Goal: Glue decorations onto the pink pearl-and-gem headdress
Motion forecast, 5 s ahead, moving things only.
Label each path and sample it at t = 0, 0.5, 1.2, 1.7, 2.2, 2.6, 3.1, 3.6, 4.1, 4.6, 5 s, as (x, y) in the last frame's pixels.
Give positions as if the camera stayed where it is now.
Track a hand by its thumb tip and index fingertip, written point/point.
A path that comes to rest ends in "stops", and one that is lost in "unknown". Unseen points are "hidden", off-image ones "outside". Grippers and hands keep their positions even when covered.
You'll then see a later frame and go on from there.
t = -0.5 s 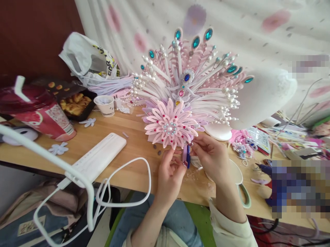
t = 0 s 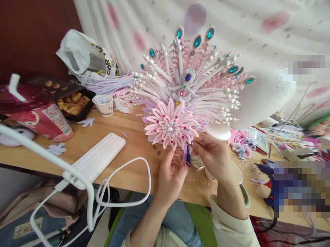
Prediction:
left hand: (186, 165)/(182, 148) (188, 164)/(184, 156) (190, 165)/(185, 152) (190, 165)/(180, 145) (190, 165)/(180, 144) (190, 165)/(179, 144) (190, 165)/(180, 145) (183, 160)/(171, 146) (185, 167)/(180, 168) (171, 176)/(166, 187) (144, 151)/(137, 150)
right hand: (191, 143)/(187, 142) (190, 143)/(185, 141) (190, 142)/(185, 142) (192, 142)/(183, 141) (193, 143)/(184, 143) (193, 143)/(183, 142) (192, 144)/(182, 142) (191, 143)/(186, 146) (190, 141)/(183, 143) (199, 141)/(191, 136) (238, 143)/(226, 146)

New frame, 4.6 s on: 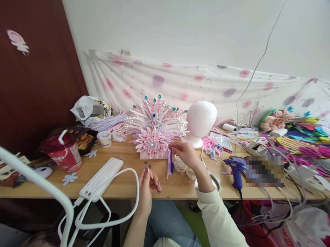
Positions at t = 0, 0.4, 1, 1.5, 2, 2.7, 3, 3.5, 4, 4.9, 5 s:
pink pearl-and-gem headdress: (154, 126) (154, 126) (154, 126) (153, 127) (165, 99) (169, 100) (173, 93) (171, 77) (177, 76) (176, 98) (175, 98)
left hand: (152, 169)/(153, 181) (137, 162)/(132, 164) (138, 140)/(138, 138) (140, 132)/(142, 133) (145, 117)/(145, 119) (149, 127)/(149, 123) (147, 113)/(152, 116) (148, 99)/(151, 87) (150, 102)/(149, 89) (153, 131)/(151, 115) (153, 131)/(151, 115)
right hand: (172, 149)/(167, 147) (185, 144)/(184, 147) (171, 142)/(171, 142) (164, 136)/(165, 138) (176, 106)/(174, 105) (181, 104)/(178, 99) (184, 98)/(181, 93) (200, 92)/(196, 98) (197, 93)/(204, 89) (200, 125)/(199, 125) (200, 126)/(199, 124)

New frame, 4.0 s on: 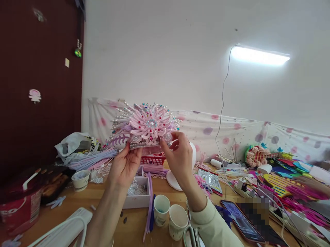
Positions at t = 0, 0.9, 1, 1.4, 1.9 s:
pink pearl-and-gem headdress: (147, 127) (148, 143) (147, 142) (143, 145) (138, 150)
left hand: (128, 144)/(130, 133) (131, 171)/(130, 154) (130, 172)/(130, 155) (127, 174)/(127, 160) (122, 180)/(121, 167)
right hand: (163, 140)/(169, 137) (171, 167)/(169, 167) (171, 167)/(169, 166) (168, 175)/(170, 167) (197, 168)/(198, 184)

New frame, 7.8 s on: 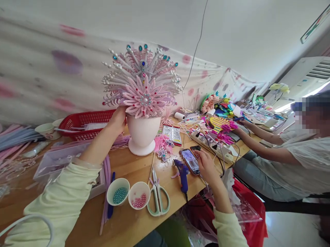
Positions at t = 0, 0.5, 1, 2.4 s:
left hand: (133, 105)/(131, 108) (118, 109)/(118, 110) (102, 123)/(106, 125) unknown
right hand: (197, 156)/(192, 152) (202, 166)/(198, 162) (211, 181)/(209, 162) (199, 167)/(198, 161)

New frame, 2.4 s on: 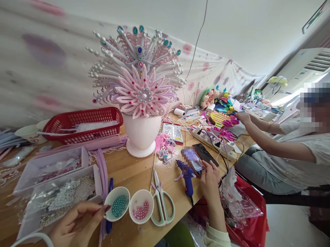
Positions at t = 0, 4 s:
right hand: (203, 167)/(201, 161) (197, 173)/(202, 165)

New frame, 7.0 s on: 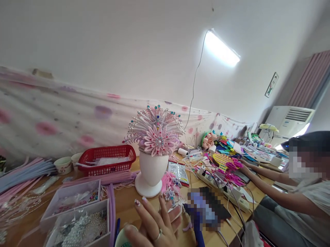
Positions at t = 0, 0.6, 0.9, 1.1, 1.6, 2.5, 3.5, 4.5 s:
pink pearl-and-gem headdress: (156, 130) (156, 130) (157, 130) (157, 130) (157, 130) (158, 131) (144, 137) (147, 138)
white foam mannequin head: (152, 171) (152, 171) (152, 171) (152, 171) (152, 171) (156, 171) (145, 188) (150, 189)
left hand: (163, 206)/(170, 206) (149, 168)/(146, 163) (146, 152)/(144, 149) (149, 151)/(146, 147) (149, 149)/(148, 147) (152, 154)/(145, 143) (137, 167)/(127, 152) (133, 170)/(130, 163)
right hand: (142, 231)/(136, 215) (177, 156)/(179, 152) (171, 151)/(171, 148) (168, 153)/(169, 147) (166, 150)/(166, 148) (168, 151)/(166, 147) (161, 161)/(156, 158) (162, 161)/(163, 163)

